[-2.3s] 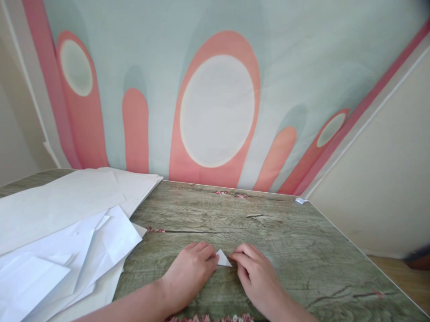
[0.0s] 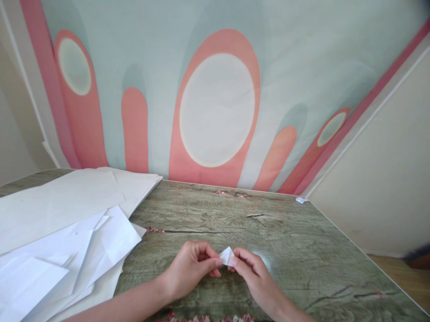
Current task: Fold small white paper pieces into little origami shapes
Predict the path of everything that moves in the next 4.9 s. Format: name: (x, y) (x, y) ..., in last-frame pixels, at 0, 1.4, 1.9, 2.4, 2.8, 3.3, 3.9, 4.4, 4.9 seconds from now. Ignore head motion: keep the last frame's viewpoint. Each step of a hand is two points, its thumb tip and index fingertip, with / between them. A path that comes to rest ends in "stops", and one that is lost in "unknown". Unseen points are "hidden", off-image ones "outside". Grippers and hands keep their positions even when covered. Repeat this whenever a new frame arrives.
small folded white paper: (227, 258) (229, 256) (229, 256) (229, 256) (228, 253) (227, 250) (227, 247) (226, 248) (233, 254)
left hand: (226, 261)/(220, 266) (223, 249)/(220, 253) (229, 259)/(220, 275) (229, 256)/(220, 273) (227, 256)/(219, 273) (226, 252)/(214, 269) (220, 244)/(220, 261) (222, 249)/(216, 263) (225, 256)/(223, 274)
right hand: (230, 258)/(228, 269) (227, 255)/(230, 272) (227, 255)/(233, 273) (226, 260)/(231, 275) (228, 259)/(230, 277) (231, 254)/(238, 278) (236, 247)/(241, 273) (235, 251)/(236, 271) (231, 264)/(229, 240)

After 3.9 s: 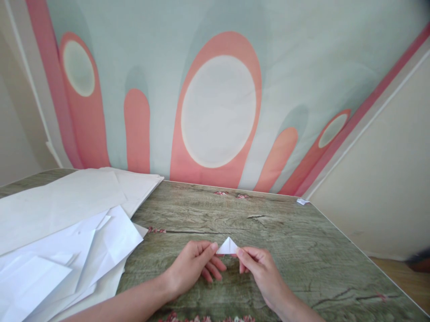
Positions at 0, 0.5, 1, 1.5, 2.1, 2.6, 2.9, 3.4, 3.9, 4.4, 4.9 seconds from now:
small folded white paper: (228, 248) (227, 248) (235, 255) (230, 257) (227, 262) (226, 265) (226, 265) (224, 265) (223, 268) stops
left hand: (222, 244)/(221, 261) (224, 250)/(218, 263) (226, 257)/(224, 274) (221, 270)/(229, 252) (224, 273)/(232, 258) (226, 278)/(229, 263) (227, 277)/(228, 263) (220, 270)/(231, 259) (215, 267)/(226, 266) (218, 272)/(221, 276) (216, 266)/(216, 274)
right hand: (238, 248)/(242, 274) (236, 252)/(237, 272) (233, 265)/(231, 241) (229, 265)/(225, 247) (228, 270)/(222, 249) (228, 274)/(220, 249) (229, 274)/(220, 250) (236, 269)/(222, 251) (232, 266)/(222, 262) (230, 271)/(226, 275) (230, 271)/(226, 277)

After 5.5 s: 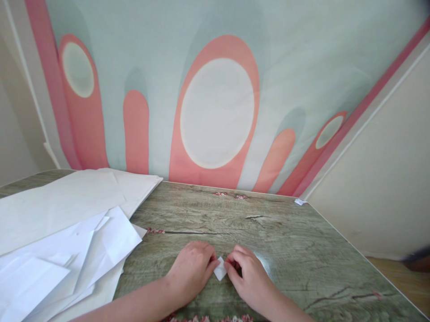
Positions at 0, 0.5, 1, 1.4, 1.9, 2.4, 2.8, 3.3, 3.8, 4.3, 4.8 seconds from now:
left hand: (216, 262)/(213, 267) (215, 260)/(213, 266) (216, 260)/(213, 263) (216, 260)/(212, 263) (215, 259)/(212, 263) (209, 264)/(215, 269) (212, 286)/(217, 273) (212, 290)/(215, 277) (209, 288)/(211, 277) (206, 284)/(214, 271) (207, 274)/(220, 270)
right hand: (229, 263)/(228, 272) (229, 263)/(229, 271) (230, 264)/(230, 270) (229, 263)/(228, 265) (229, 266)/(223, 268) (230, 270)/(222, 265) (229, 272)/(221, 266) (234, 278)/(227, 269) (236, 277)/(230, 271) (233, 270)/(225, 267) (230, 262)/(230, 263)

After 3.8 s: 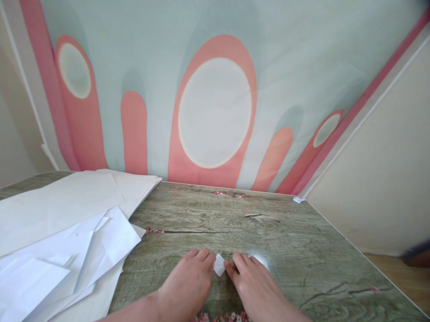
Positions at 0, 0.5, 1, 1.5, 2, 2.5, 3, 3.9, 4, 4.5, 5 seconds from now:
left hand: (208, 286)/(210, 275) (205, 282)/(213, 269) (206, 273)/(219, 268) (212, 268)/(218, 259) (220, 268)/(215, 271) (220, 267)/(215, 271) (219, 267)/(218, 261) (215, 270)/(215, 275) (215, 270)/(215, 275) (215, 265)/(216, 271) (217, 260)/(215, 263)
right hand: (234, 275)/(228, 269) (232, 268)/(224, 265) (228, 260)/(229, 261) (228, 257)/(230, 264) (223, 266)/(223, 271) (225, 268)/(222, 274) (228, 264)/(225, 271) (227, 275)/(224, 276) (226, 274)/(226, 280) (226, 263)/(227, 273) (227, 263)/(227, 269)

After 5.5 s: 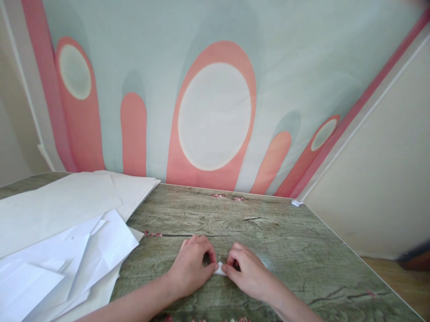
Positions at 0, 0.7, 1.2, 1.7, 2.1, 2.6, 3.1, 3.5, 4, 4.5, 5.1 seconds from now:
left hand: (213, 265)/(213, 263) (215, 265)/(216, 263) (212, 286)/(217, 274) (208, 292)/(211, 281) (209, 280)/(216, 277) (211, 269)/(212, 262) (215, 273)/(214, 273) (215, 272)/(215, 269) (216, 273)/(218, 275) (221, 274)/(222, 273) (218, 278)/(214, 290)
right hand: (227, 267)/(229, 272) (225, 275)/(219, 270) (228, 286)/(218, 270) (231, 287)/(222, 269) (231, 291)/(224, 270) (230, 281)/(220, 270) (228, 274)/(224, 264) (224, 271)/(226, 270) (223, 277)/(223, 262) (226, 273)/(224, 274) (225, 279)/(230, 294)

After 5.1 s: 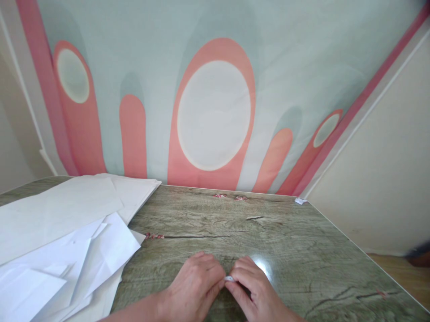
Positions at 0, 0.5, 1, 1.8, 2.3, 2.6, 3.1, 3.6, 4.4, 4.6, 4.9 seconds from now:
small folded white paper: (228, 278) (228, 278) (227, 274) (220, 270) (221, 273) (221, 275) (221, 279) (221, 271) (222, 264) stops
left hand: (222, 280)/(218, 293) (225, 278)/(221, 287) (224, 273)/(222, 281) (217, 260)/(218, 266) (219, 274)/(219, 271) (217, 276)/(221, 277) (218, 276)/(222, 284) (217, 268)/(219, 280) (209, 255)/(210, 264) (208, 255)/(209, 265) (212, 257)/(213, 266)
right hand: (229, 281)/(234, 297) (228, 282)/(232, 297) (229, 279)/(227, 286) (229, 282)/(221, 265) (226, 275)/(222, 271) (227, 278)/(224, 276) (227, 277)/(226, 286) (233, 270)/(230, 277) (241, 269)/(238, 275) stops

